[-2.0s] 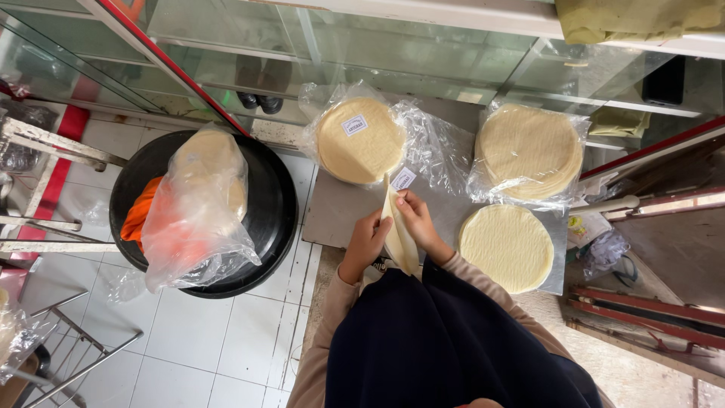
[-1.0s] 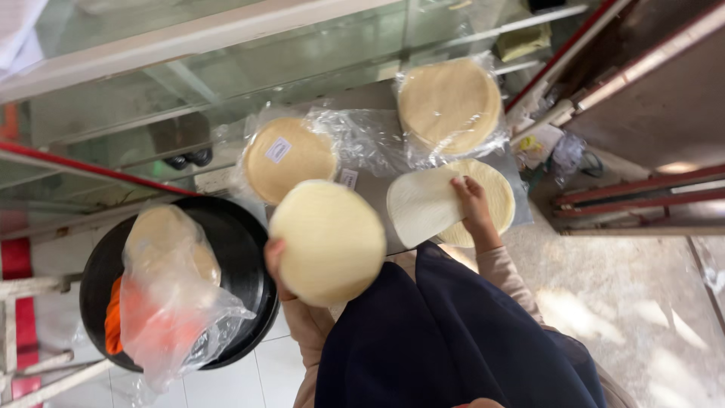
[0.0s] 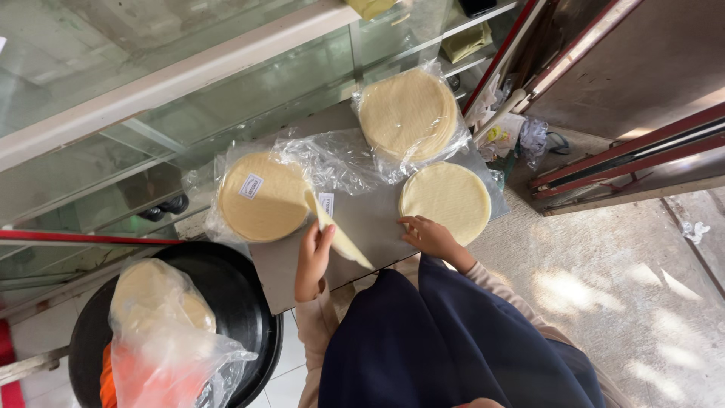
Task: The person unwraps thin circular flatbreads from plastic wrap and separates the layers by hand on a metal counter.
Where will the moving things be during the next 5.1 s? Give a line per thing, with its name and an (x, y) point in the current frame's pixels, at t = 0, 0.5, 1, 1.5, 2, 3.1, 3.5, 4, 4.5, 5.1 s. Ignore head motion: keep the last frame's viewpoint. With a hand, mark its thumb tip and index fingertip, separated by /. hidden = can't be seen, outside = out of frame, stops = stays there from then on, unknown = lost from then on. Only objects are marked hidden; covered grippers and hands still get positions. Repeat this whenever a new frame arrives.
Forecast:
thin bunch of round flatbreads: (338, 233) (357, 210) (362, 212) (357, 216) (354, 221) (348, 242) (373, 233) (355, 230) (343, 248) (335, 243)
left hand: (332, 226)/(335, 227) (371, 218)/(367, 218) (369, 220)/(373, 222) (369, 224)/(372, 224) (369, 227)/(369, 229) (351, 225)/(350, 225) (332, 210)/(329, 199) (312, 223)/(336, 223) (341, 227)/(343, 222) (318, 214)/(315, 213)
right hand: (403, 235)/(400, 218) (383, 233)/(383, 224) (383, 218)/(380, 219) (377, 221)/(378, 222) (379, 223)/(381, 227) (364, 243)/(360, 239) (401, 223)/(377, 210) (389, 205)/(387, 204) (350, 233)/(349, 222) (355, 223)/(353, 221)

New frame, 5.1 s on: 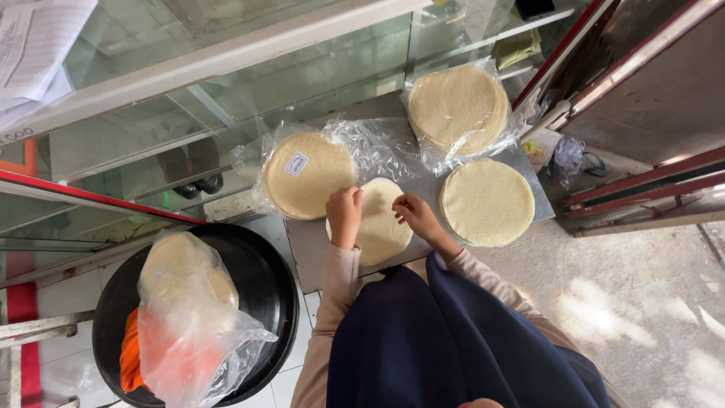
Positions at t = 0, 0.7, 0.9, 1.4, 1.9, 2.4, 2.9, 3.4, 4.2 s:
thin bunch of round flatbreads: (375, 222) (387, 238) (386, 221) (386, 223) (389, 225) (392, 228) (397, 232) (379, 212) (321, 213)
single pale round flatbread: hidden hidden hidden hidden hidden (403, 223) (405, 232) (413, 206) (493, 197)
left hand: (363, 191)/(359, 190) (379, 212)/(378, 214) (375, 209)/(374, 209) (382, 207)/(375, 205) (383, 213)/(378, 215) (382, 216)/(377, 219) (393, 209)/(385, 206) (355, 203)/(359, 201) (303, 206)/(308, 197)
right hand: (397, 204)/(394, 203) (388, 206)/(385, 212) (397, 206)/(391, 206) (397, 213)/(396, 215) (398, 204)/(399, 213) (409, 194)/(406, 202) (394, 208)/(397, 205) (431, 186)/(428, 191) (531, 171)/(528, 165)

